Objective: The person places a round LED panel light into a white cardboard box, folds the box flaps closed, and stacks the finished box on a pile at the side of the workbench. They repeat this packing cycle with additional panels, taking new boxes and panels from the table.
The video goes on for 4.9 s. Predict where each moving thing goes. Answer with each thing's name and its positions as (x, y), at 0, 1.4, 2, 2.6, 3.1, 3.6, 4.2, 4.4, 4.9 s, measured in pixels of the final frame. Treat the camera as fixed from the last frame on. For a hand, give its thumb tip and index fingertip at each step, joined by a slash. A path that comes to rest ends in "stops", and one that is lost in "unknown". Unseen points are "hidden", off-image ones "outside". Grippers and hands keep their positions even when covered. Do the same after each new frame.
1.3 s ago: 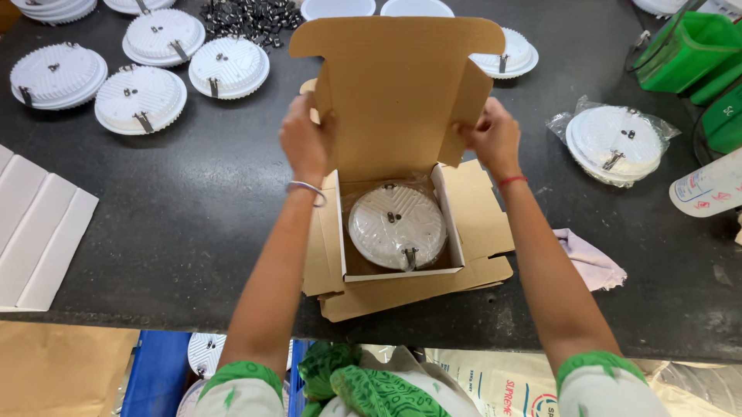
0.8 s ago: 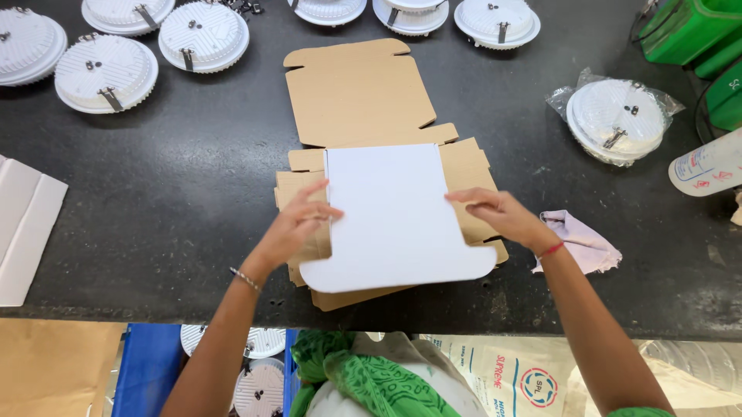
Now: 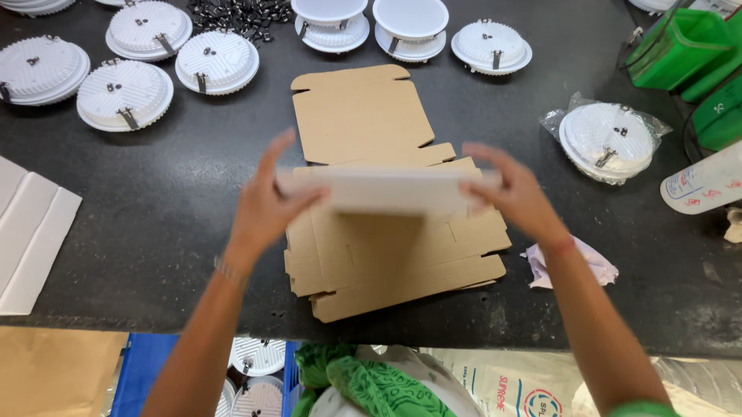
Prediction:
white cardboard box: (388, 192) (390, 148) (389, 154) (392, 161) (385, 238) outside outside hidden hidden
white cardboard box: (388, 226) (388, 226) (388, 226) (388, 226) (388, 226) (388, 226) (388, 226) (388, 226) (381, 198)
left hand: (322, 196)/(291, 143) (329, 94)/(328, 87) (327, 139)/(326, 119) (325, 162)/(324, 135) (320, 298)/(302, 283) (194, 249)/(91, 242) outside outside (170, 219)/(112, 186)
right hand: (468, 190)/(472, 157) (473, 114)/(475, 95) (452, 163)/(473, 150) (482, 256)/(482, 253) (438, 233)/(420, 231) outside (250, 236)/(245, 245) (357, 214)/(345, 218) (411, 239)/(431, 211)

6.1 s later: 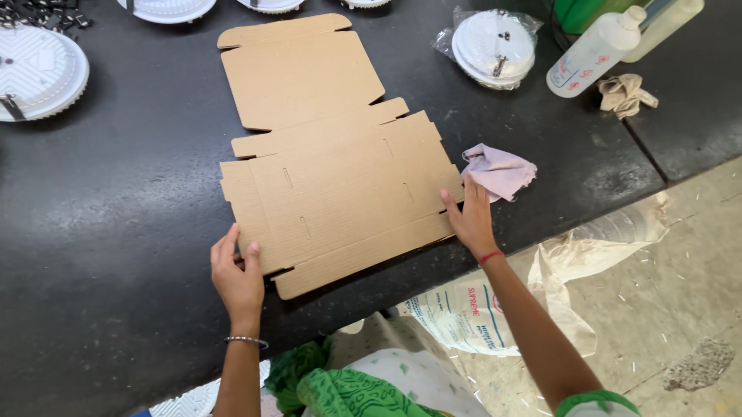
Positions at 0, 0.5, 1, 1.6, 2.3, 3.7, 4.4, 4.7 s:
left hand: (253, 245)/(235, 227) (237, 236)/(214, 219) (289, 264)/(275, 240) (324, 198)/(297, 188) (300, 167)/(284, 148) (350, 302)/(329, 278) (301, 239)/(299, 220) (246, 119)/(265, 120)
right hand: (442, 193)/(465, 172) (452, 180)/(449, 172) (429, 207)/(423, 195) (385, 177)/(380, 175) (366, 154)/(370, 127) (422, 272)/(416, 254) (382, 246)/(371, 243) (383, 244)/(375, 240)

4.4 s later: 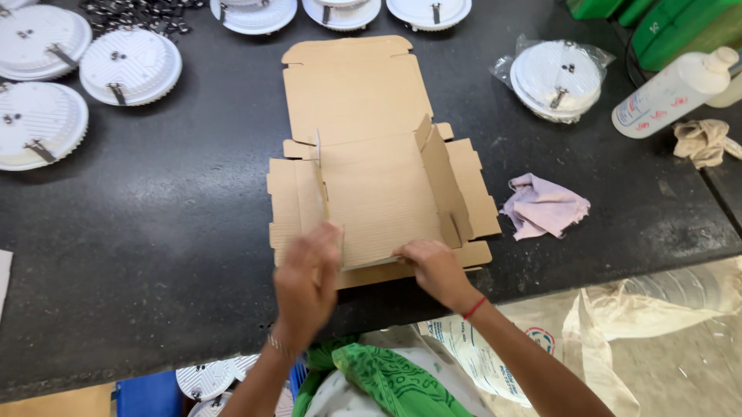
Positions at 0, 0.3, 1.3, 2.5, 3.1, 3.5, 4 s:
white cardboard box: (371, 168) (376, 169) (379, 210) (384, 164) (382, 161) (407, 149) (391, 151)
left hand: (327, 239)/(329, 221) (301, 123)/(318, 125) (293, 194)/(321, 192) (345, 186)/(318, 178) (338, 193)/(311, 181) (408, 236)/(393, 204) (353, 208)/(351, 198)
right hand: (407, 261)/(396, 256) (408, 259)/(401, 254) (475, 163)/(467, 160) (404, 273)/(386, 269) (366, 260)/(373, 237) (418, 233)/(420, 223) (381, 252)/(389, 234)

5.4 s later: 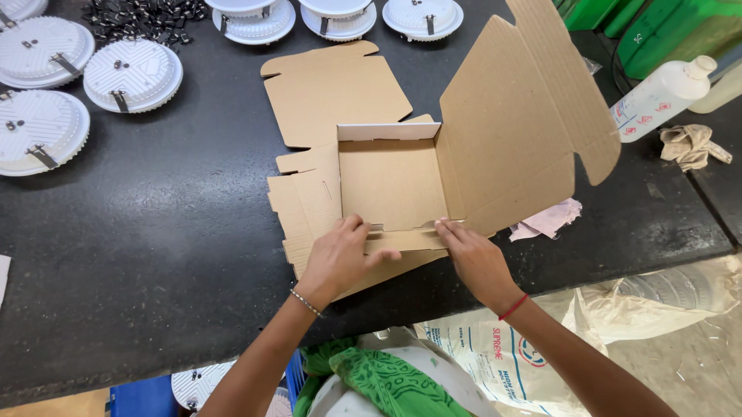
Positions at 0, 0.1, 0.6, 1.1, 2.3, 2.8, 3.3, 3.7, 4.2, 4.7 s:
white cardboard box: (435, 168) (431, 166) (432, 165) (430, 159) (339, 152) (365, 169) (376, 167) (376, 167) (380, 157) (382, 169)
plastic-wrapped round LED panel: (557, 82) (557, 82) (557, 82) (557, 82) (557, 82) (546, 85) (520, 184) (382, 201) (379, 206) (379, 206)
left hand: (392, 253)/(363, 236) (391, 261)/(366, 234) (380, 255)/(373, 238) (380, 216)/(370, 199) (412, 244)/(405, 205) (372, 274)/(409, 243) (294, 251)/(260, 236) (293, 247)/(259, 223) (303, 108)/(269, 76) (327, 138)/(310, 98)
right hand: (454, 250)/(439, 222) (452, 247)/(433, 223) (473, 237)/(434, 226) (442, 204)/(419, 193) (445, 173)/(451, 150) (520, 123)/(529, 97) (566, 170)/(547, 146) (388, 246)/(384, 215) (456, 102)/(477, 79) (444, 137)/(446, 106)

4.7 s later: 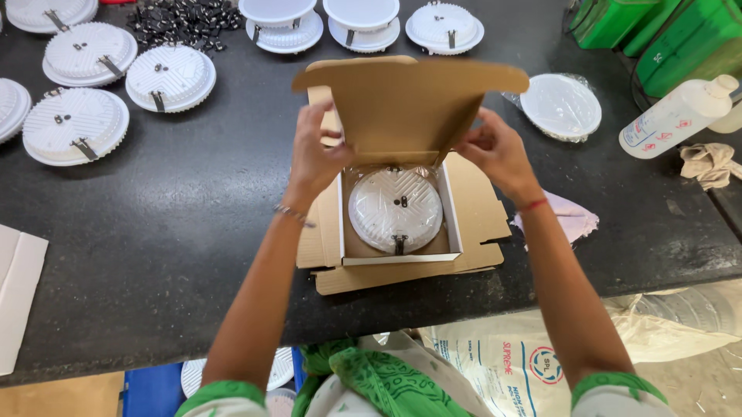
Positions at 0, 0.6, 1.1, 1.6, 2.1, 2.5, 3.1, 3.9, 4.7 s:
white cardboard box: (400, 174) (394, 215) (398, 164) (400, 140) (400, 132) (403, 132) (401, 136) (406, 139) (311, 206)
left hand: (349, 142)/(335, 103) (352, 280)/(346, 235) (343, 161)/(309, 122) (336, 114)/(333, 103) (343, 79)/(341, 76) (346, 79)/(342, 77) (339, 90)/(330, 78) (339, 119)/(333, 103) (367, 304)/(329, 269)
right hand: (463, 145)/(465, 115) (452, 274)/(450, 224) (478, 154)/(481, 123) (488, 115)/(480, 98) (483, 88)/(480, 78) (485, 91)/(482, 80) (476, 104)/(478, 83) (498, 232)/(496, 237) (377, 205)/(355, 201)

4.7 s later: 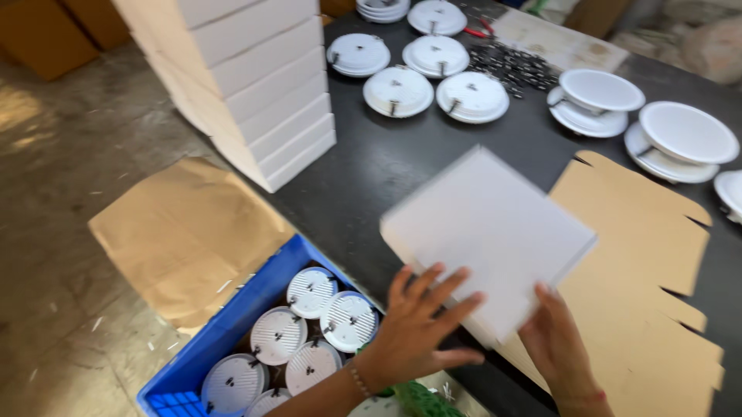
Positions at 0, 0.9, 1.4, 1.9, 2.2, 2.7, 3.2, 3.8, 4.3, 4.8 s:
white cardboard box: (620, 290) (620, 290) (620, 290) (600, 285) (628, 289) (632, 295) (627, 297) (637, 275) (607, 296) (607, 277)
right hand: (544, 287)/(522, 268) (441, 259)/(425, 262) (568, 331)/(550, 324) (508, 293)/(522, 278) (497, 398)/(512, 409) (627, 407)/(658, 413) outside/(629, 407) (516, 350)/(561, 344) (643, 297)/(634, 301) (596, 311)/(620, 297)

